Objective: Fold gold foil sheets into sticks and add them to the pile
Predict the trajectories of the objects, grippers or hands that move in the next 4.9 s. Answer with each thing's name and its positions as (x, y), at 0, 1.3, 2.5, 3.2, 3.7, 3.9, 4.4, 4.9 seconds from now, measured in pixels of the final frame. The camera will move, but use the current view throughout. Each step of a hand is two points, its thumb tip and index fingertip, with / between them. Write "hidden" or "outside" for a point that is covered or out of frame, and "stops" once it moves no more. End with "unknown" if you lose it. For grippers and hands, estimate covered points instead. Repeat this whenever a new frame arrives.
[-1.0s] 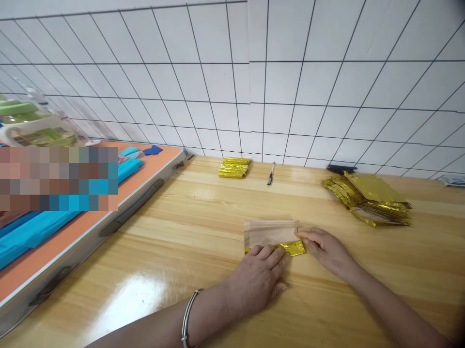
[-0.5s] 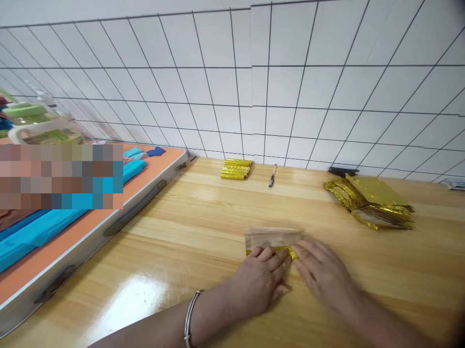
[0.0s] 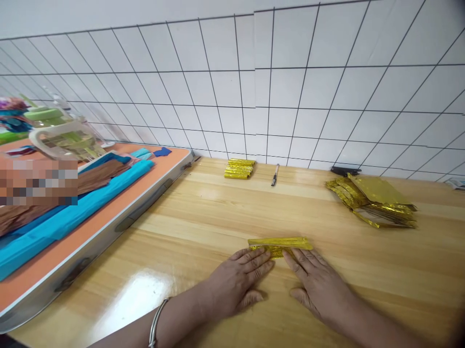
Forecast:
left hand: (264, 300)/(276, 264) (252, 289)/(258, 268) (251, 281)/(256, 272) (251, 269)/(253, 271) (266, 247)/(258, 248) (267, 247)/(260, 248) (268, 253)/(272, 251) (266, 249)/(275, 238)
right hand: (293, 287)/(285, 254) (315, 282)/(306, 259) (316, 281)/(308, 256) (316, 280)/(307, 256) (312, 237)/(312, 238) (302, 231)/(305, 220) (296, 231)/(286, 229) (296, 238)/(282, 235)

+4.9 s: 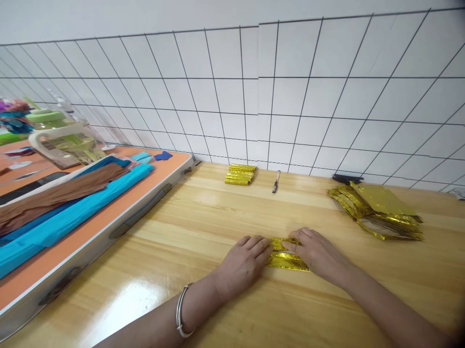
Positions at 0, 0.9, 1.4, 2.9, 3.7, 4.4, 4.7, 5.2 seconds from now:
right hand: (298, 249)/(284, 246) (292, 268)/(284, 249) (295, 270)/(282, 253) (282, 277)/(280, 246) (291, 282)/(291, 246) (296, 279)/(291, 244) (297, 248)/(286, 232) (294, 243)/(280, 232)

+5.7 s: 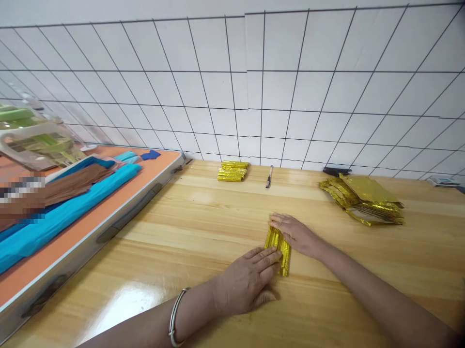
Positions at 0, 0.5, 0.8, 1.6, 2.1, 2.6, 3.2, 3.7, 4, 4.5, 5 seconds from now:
left hand: (277, 301)/(283, 269) (279, 299)/(287, 269) (282, 267)/(286, 264) (285, 314)/(293, 264) unknown
right hand: (285, 233)/(268, 224) (277, 229)/(264, 222) (274, 232)/(262, 223) (273, 232)/(262, 223) (272, 234)/(262, 219) (270, 211)/(267, 197) (276, 246)/(266, 226) unknown

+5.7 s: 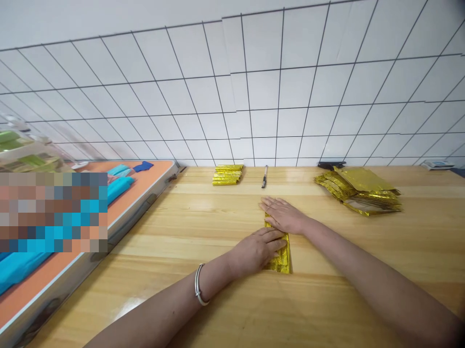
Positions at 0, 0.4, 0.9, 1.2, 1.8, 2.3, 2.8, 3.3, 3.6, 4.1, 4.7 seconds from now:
left hand: (280, 254)/(290, 245) (279, 258)/(288, 246) (281, 260)/(289, 247) (281, 259)/(289, 247) (284, 275)/(289, 248) (284, 277)/(289, 247) (284, 278)/(288, 245) (284, 278)/(288, 244) (284, 276)/(288, 246) (269, 314)/(281, 266) (280, 319)/(287, 269)
right hand: (267, 219)/(260, 204) (267, 219)/(260, 204) (269, 207)/(265, 196) (288, 235)/(279, 221) (289, 255)/(281, 225) (289, 255)/(281, 225) (288, 232)/(283, 217) (289, 210)/(284, 209) (275, 237)/(266, 222) (277, 246)/(266, 223) unknown

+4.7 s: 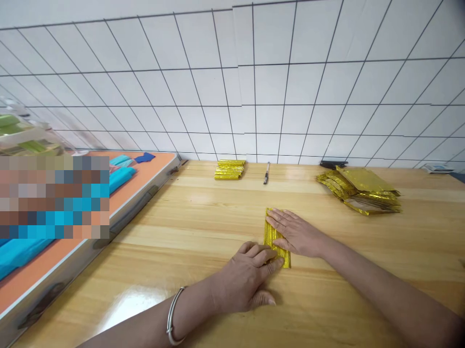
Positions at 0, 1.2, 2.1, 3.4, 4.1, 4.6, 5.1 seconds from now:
gold foil sheet: (277, 239) (277, 238) (276, 230) (277, 232) (278, 230) stops
left hand: (280, 309)/(287, 263) (275, 252)/(281, 220) (267, 252)/(277, 210) (263, 258)/(275, 236) (269, 260)/(275, 250) (265, 255)/(272, 255) (269, 244)/(265, 250)

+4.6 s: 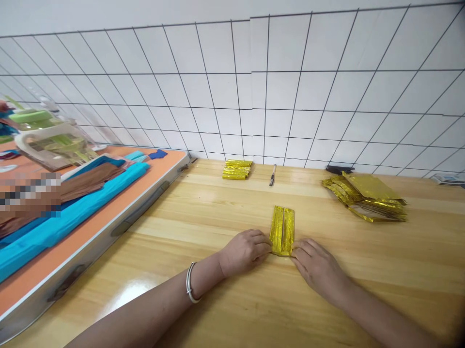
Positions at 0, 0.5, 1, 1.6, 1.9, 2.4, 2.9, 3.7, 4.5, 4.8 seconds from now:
gold foil sheet: (283, 231) (282, 229) (282, 229) (282, 229) (282, 229) (282, 228) (282, 229) (283, 230) (283, 229) (293, 243)
left hand: (269, 254)/(274, 254) (272, 244)/(269, 250) (271, 244)/(268, 249) (272, 244)/(267, 247) (273, 245)/(270, 244) (280, 270)/(280, 268) (282, 285)/(286, 259) (280, 288)/(280, 257) (283, 288)/(277, 250) (277, 272)/(276, 248)
right hand: (297, 258)/(291, 260) (296, 251)/(296, 256) (295, 250)/(297, 256) (293, 249)/(298, 255) (295, 250)/(299, 253) (298, 250)/(297, 250) (292, 277)/(284, 255) (302, 274)/(289, 255) (296, 277)/(285, 256) (286, 299)/(276, 274)

